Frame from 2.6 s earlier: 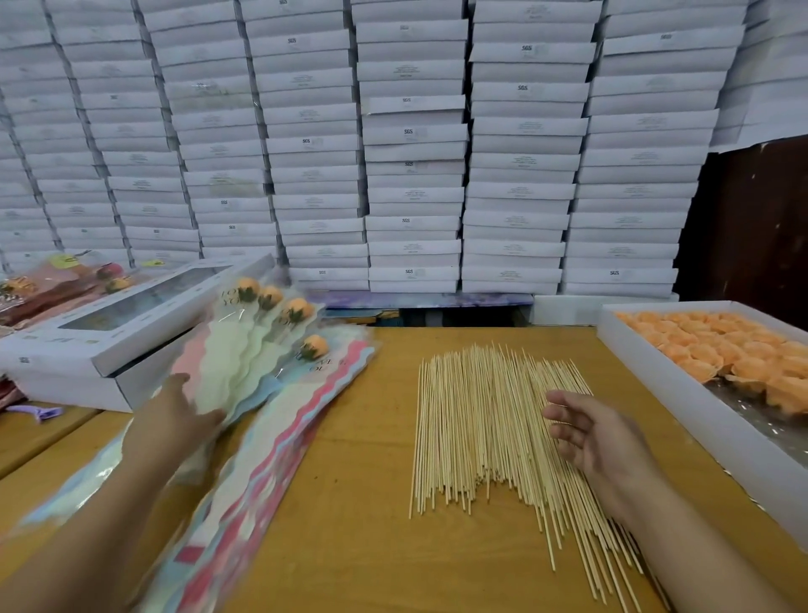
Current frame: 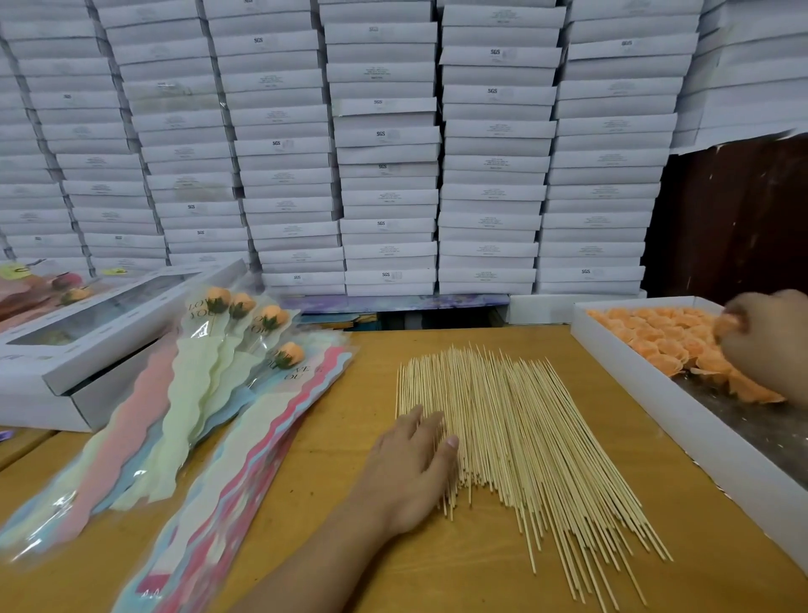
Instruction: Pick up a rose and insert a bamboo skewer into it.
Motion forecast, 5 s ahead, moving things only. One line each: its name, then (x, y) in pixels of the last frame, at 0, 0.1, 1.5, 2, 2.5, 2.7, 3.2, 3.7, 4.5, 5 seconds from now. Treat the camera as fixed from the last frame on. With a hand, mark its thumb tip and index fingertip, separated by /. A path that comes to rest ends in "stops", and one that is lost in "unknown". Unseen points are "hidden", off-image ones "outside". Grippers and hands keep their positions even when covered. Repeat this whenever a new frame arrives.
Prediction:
orange rose head: hidden (656, 334) (403, 414) (381, 395) (368, 387) (344, 383) (331, 384) (333, 383) (341, 386) (345, 388)
bamboo skewer: hidden hidden hidden (546, 387) (465, 408) (472, 426) (470, 434) (471, 436) (474, 440) (482, 440)

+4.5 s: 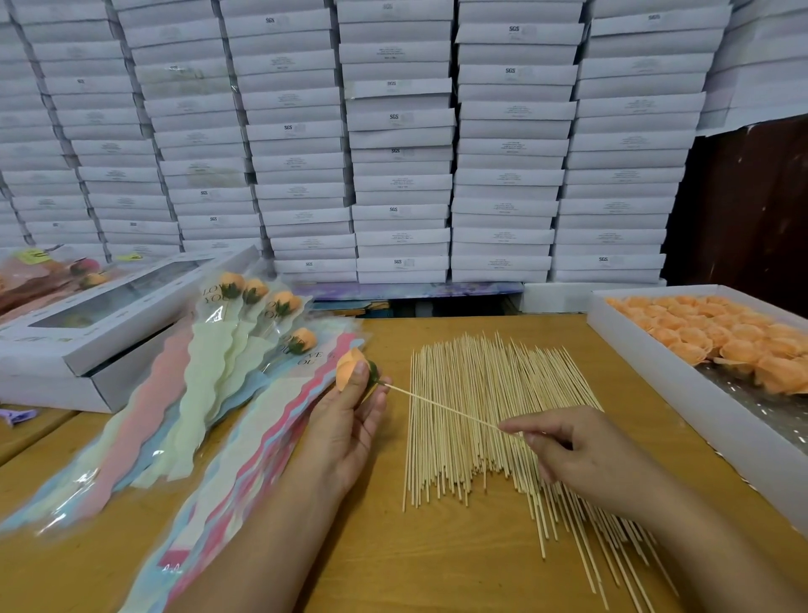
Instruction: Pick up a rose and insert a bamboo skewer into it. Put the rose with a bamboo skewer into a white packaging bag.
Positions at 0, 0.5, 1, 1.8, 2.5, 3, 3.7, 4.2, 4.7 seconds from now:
orange rose head: (355, 370) (359, 372) (360, 372) (360, 372) (371, 350) (439, 282) (449, 279) (398, 329) (420, 340)
bamboo skewer: (490, 426) (498, 426) (501, 427) (500, 435) (494, 465) (517, 419) (524, 417) (494, 452) (510, 450)
white LOVE YOU packaging bag: (242, 445) (242, 445) (242, 445) (242, 445) (242, 445) (276, 397) (303, 388) (440, 446) (466, 473)
left hand: (368, 369)/(379, 368) (373, 373)/(385, 373) (374, 374)/(388, 374) (373, 372)/(386, 372) (372, 359)/(374, 386) (268, 411)/(256, 426) (289, 411)/(293, 423) (450, 475)/(454, 473) unknown
right hand: (518, 432)/(493, 425) (517, 430)/(519, 458) (514, 435)/(519, 451) (513, 439)/(515, 465) (498, 487)/(487, 490) (516, 441)/(501, 439) (522, 437)/(503, 432) (493, 470)/(475, 469) (496, 462)/(491, 459)

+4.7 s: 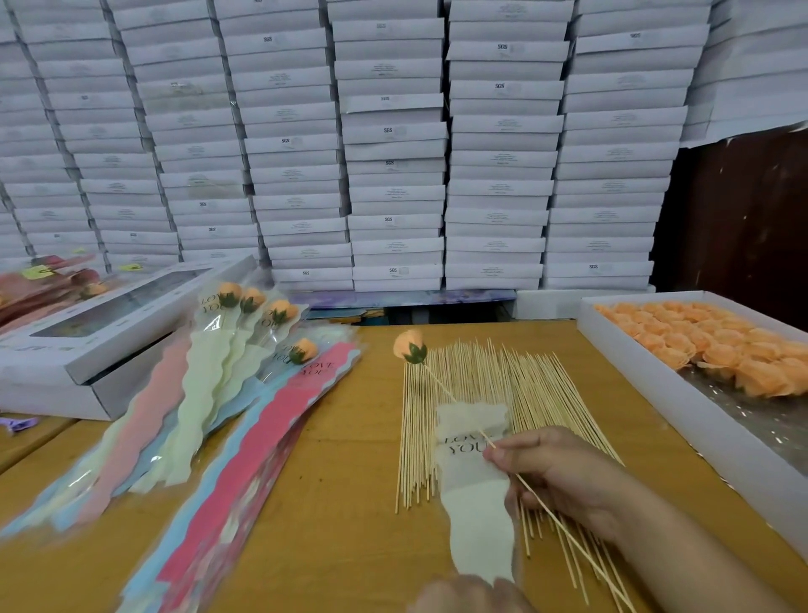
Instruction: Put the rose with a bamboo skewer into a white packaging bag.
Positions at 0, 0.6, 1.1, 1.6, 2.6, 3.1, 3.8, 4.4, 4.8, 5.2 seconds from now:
orange rose head: (410, 346) (406, 270) (425, 267) (421, 272) (402, 290) (464, 247) (538, 99) (570, 47) (522, 97) (512, 115)
bamboo skewer: (497, 452) (508, 435) (521, 435) (511, 424) (497, 432) (533, 418) (516, 265) (526, 231) (508, 263) (501, 277)
white LOVE YOU packaging bag: (449, 472) (484, 509) (467, 498) (475, 511) (456, 514) (446, 518) stops
right hand: (484, 464)/(479, 462) (489, 435)/(473, 432) (502, 428)/(490, 424) (497, 429)/(484, 425) (491, 436)/(477, 431) (515, 398)/(499, 394) (506, 260)/(505, 258) (513, 242)/(508, 239) (496, 271)/(490, 268) (488, 278)/(483, 275)

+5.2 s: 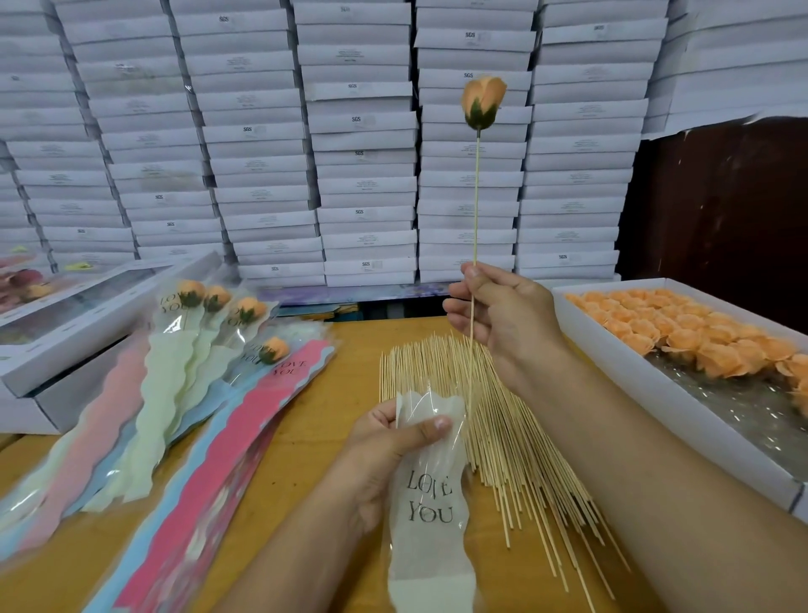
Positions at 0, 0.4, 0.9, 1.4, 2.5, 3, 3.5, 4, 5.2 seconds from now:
orange rose head: (482, 101) (463, 141) (458, 181) (484, 208) (439, 315) (457, 343) (458, 384) (449, 402) (442, 473)
bamboo skewer: (475, 268) (458, 309) (444, 333) (465, 370) (448, 467) (443, 478) (444, 497) (443, 504) (445, 540)
left hand: (456, 434)/(446, 417) (441, 409)/(445, 410) (453, 419)/(443, 407) (471, 448)/(461, 418) (459, 433)/(457, 413) (465, 444)/(452, 421) (470, 454)/(450, 434) (457, 428)/(452, 432) (420, 395)/(432, 401)
right hand: (462, 270)/(457, 266) (447, 298)/(443, 296) (434, 333)/(430, 333) (469, 285)/(460, 289) (433, 361)/(428, 372) (444, 374)/(441, 388) (461, 369)/(448, 363) (446, 390)/(442, 386) (435, 394)/(444, 355)

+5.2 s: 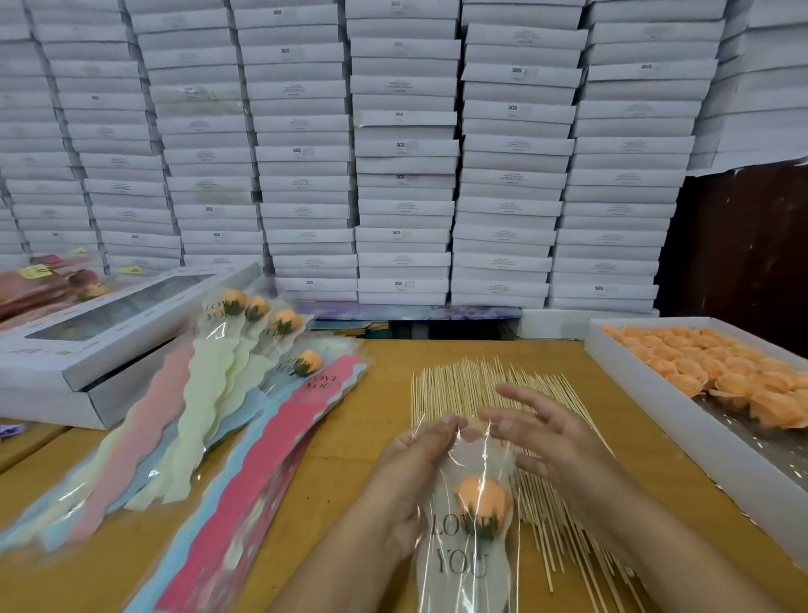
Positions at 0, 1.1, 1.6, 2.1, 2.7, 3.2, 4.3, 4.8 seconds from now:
orange rose head: (482, 504) (520, 365) (564, 326) (565, 301) (476, 248) (295, 318) (310, 338) (311, 339)
white LOVE YOU packaging bag: (465, 543) (498, 484) (518, 461) (516, 443) (432, 379) (221, 405) (226, 420) (226, 421)
left hand: (463, 422)/(474, 428) (520, 505)/(515, 485) (518, 514)/(510, 509) (524, 509)/(523, 500) (428, 433)/(423, 427) (221, 449)/(195, 430) (188, 448)/(177, 475) (331, 420)/(319, 406)
right hand: (482, 423)/(488, 383) (511, 428)/(500, 436) (538, 407)/(530, 411) (522, 423)/(514, 420) (597, 414)/(574, 417) (591, 423)/(570, 423) (596, 423)/(574, 422) (594, 432)/(581, 420)

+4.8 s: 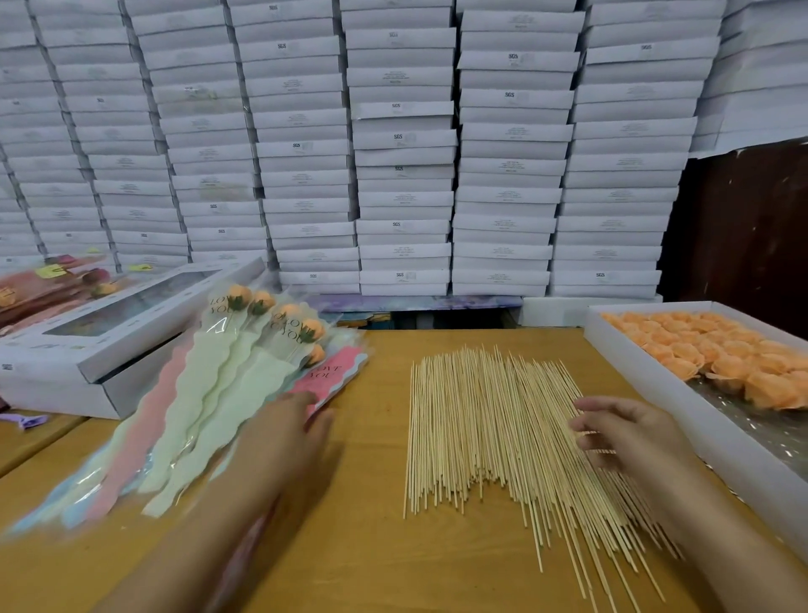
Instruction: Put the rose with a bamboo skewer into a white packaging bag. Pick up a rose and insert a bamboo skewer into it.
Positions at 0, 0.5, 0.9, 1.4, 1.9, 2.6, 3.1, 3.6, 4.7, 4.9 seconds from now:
orange rose head: hidden hidden hidden hidden hidden (431, 394) (414, 398) (414, 398) (388, 375) (389, 376)

